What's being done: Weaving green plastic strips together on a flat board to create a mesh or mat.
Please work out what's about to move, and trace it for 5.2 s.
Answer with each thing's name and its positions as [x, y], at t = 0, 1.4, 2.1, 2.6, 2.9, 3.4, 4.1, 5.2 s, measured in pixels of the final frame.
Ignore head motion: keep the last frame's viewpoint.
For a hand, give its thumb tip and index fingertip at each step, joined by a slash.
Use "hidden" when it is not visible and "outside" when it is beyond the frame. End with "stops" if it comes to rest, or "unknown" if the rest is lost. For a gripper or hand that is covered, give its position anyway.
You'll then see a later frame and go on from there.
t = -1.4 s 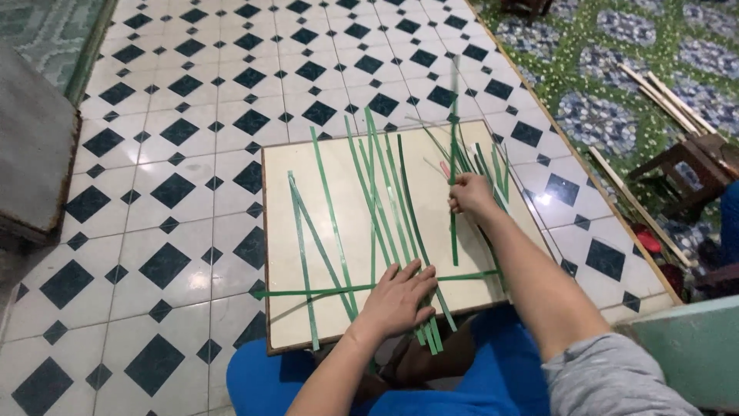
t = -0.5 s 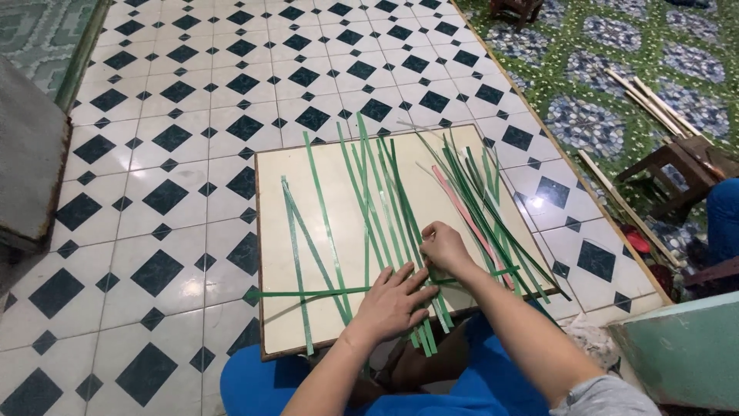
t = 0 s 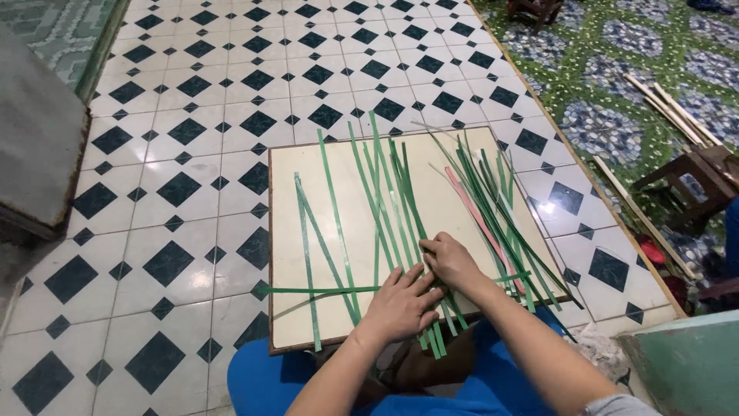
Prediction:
left hand: [441, 315]/[444, 290] [446, 314]/[438, 275] [346, 298]/[349, 290] [321, 286]/[323, 280] [314, 253]/[316, 252] [317, 243]/[319, 243] [316, 243]/[318, 242] [316, 239]/[316, 237]
right hand: [427, 255]/[421, 243] [431, 250]/[433, 238] [427, 254]/[425, 243] [418, 263]/[414, 252] [375, 275]/[372, 273] [344, 281]/[354, 283] [343, 257]/[344, 262] [344, 265]/[344, 264]

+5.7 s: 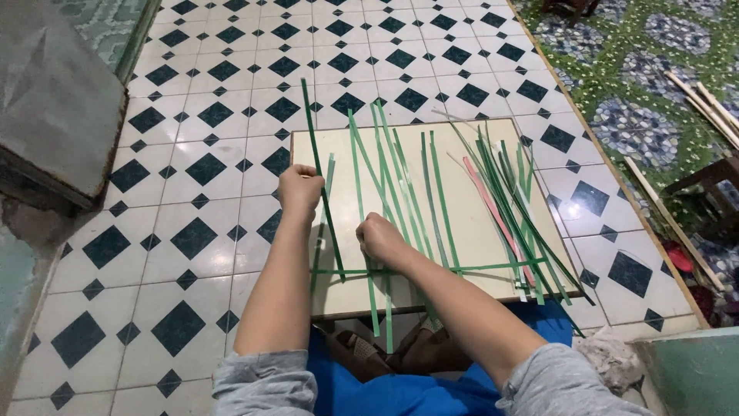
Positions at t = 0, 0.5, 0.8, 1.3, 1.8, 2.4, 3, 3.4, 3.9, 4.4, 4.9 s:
green plastic strip: [320, 179] [339, 212] [347, 243] [347, 247] [346, 250] stops
left hand: [316, 188]/[317, 176] [338, 213]/[330, 186] [347, 249]/[337, 224] [341, 241]/[333, 219] [341, 237]/[336, 220] [365, 257]/[365, 245] [317, 293]/[319, 286] [303, 300]/[305, 290] [362, 294]/[369, 288] [357, 304]/[362, 298] [332, 318]/[336, 304]
right hand: [362, 245]/[364, 246] [364, 244]/[366, 247] [363, 242]/[360, 236] [372, 271]/[367, 272] [370, 267]/[367, 269] [422, 218]/[418, 206] [527, 226]/[514, 224] [520, 228]/[511, 224] unknown

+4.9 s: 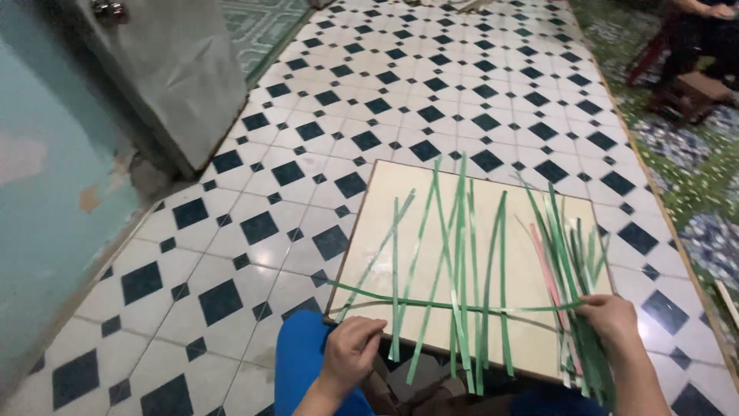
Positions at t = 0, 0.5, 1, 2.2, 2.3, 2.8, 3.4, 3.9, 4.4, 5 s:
green plastic strip: [587, 303] [638, 252] [452, 256] [452, 288] stops
dark green plastic strip: hidden hidden hidden hidden hidden [588, 294] [598, 259] [477, 251] [452, 241] [459, 243]
left hand: [379, 333]/[385, 322] [383, 260]/[387, 250] [494, 354]/[475, 310] [477, 342]/[459, 298] [479, 341]/[458, 298] [481, 343]/[457, 296] [484, 346]/[460, 297] [481, 347]/[459, 296] [459, 346]/[448, 302] [472, 344]/[455, 299]
right hand: [577, 308]/[578, 305] [637, 261]/[633, 265] [445, 257]/[444, 260] [451, 289]/[448, 288] [451, 288]/[448, 286] [565, 286]/[575, 290] [594, 259]/[596, 265] [463, 242]/[458, 245] [442, 236]/[448, 236] [449, 232]/[451, 239]

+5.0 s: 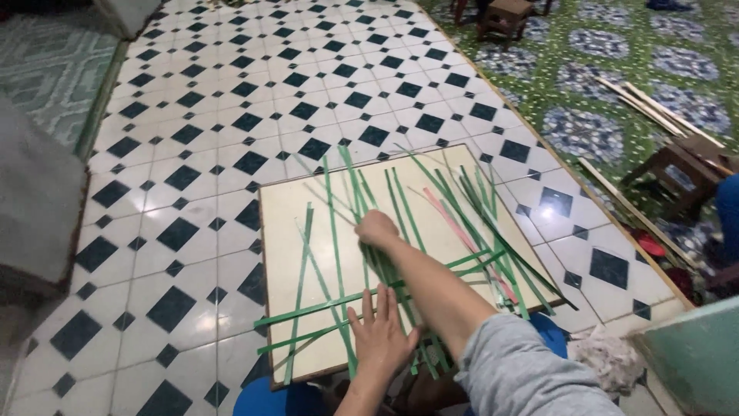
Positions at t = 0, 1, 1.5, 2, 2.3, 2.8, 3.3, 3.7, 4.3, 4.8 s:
dark green plastic strip: [372, 233] [377, 240] [382, 225] [384, 240] [385, 244] [381, 248] [378, 246] [432, 196] [521, 219] [523, 226]
right hand: [358, 228]/[363, 233] [366, 237]/[371, 234] [379, 224]/[372, 224] [379, 248]/[381, 251] [377, 250]/[381, 248] [382, 253]/[377, 255] [368, 250]/[374, 251] [428, 196]/[423, 196] [516, 217]/[511, 224] [522, 222]/[516, 230]

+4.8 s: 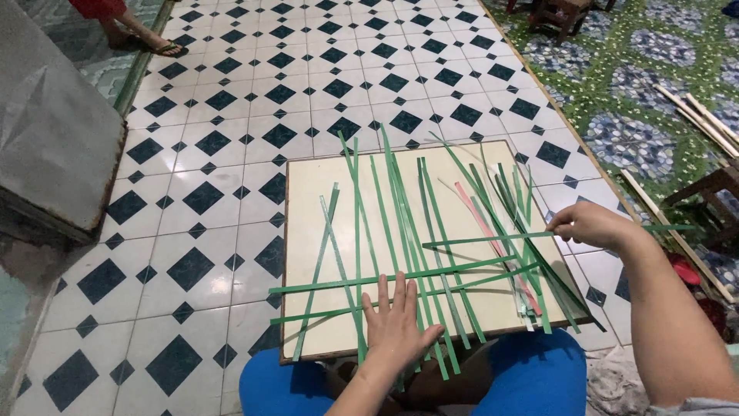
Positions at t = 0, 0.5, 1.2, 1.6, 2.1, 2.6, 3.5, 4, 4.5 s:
dark green plastic strip: [557, 233] [475, 251] [514, 207] [534, 230] [538, 237] [525, 245] [524, 255] [500, 248] [500, 246]
right hand: [556, 229]/[548, 236] [462, 260]/[460, 257] [509, 213]/[497, 207] [531, 231]/[519, 231] [540, 235]/[527, 238] [515, 246]/[506, 240] [439, 254]/[436, 253] [425, 257]/[419, 252] [475, 255]/[471, 254]

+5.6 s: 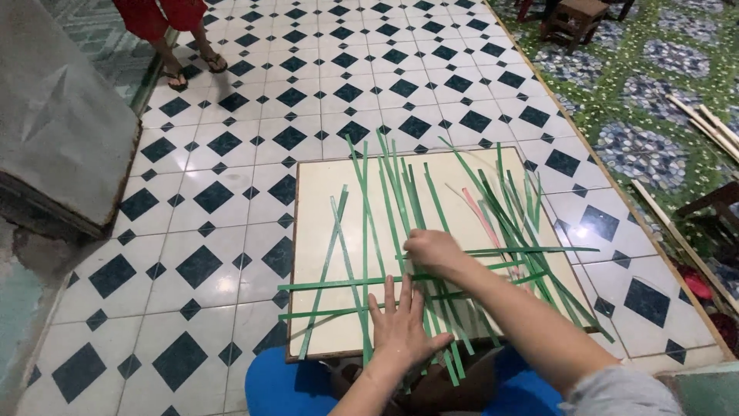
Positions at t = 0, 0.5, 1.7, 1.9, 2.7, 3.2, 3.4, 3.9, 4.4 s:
dark green plastic strip: [497, 251] [496, 247] [474, 251] [470, 251] [462, 258] [453, 262] [452, 262] [445, 264] [444, 262]
left hand: [455, 334]/[419, 286] [454, 333]/[418, 286] [455, 332]/[421, 277] [455, 333]/[421, 282] [456, 334]/[422, 283] [455, 334]/[422, 283] [455, 334]/[423, 283] [455, 334]/[424, 284] [446, 314]/[417, 279]
right hand: [409, 255]/[406, 254] [411, 273]/[412, 260] [394, 252]/[392, 250] [464, 247]/[460, 243] [457, 260]/[456, 260] [446, 264]/[444, 264] [444, 266]/[441, 264] [438, 265]/[433, 262] [421, 273]/[417, 265]

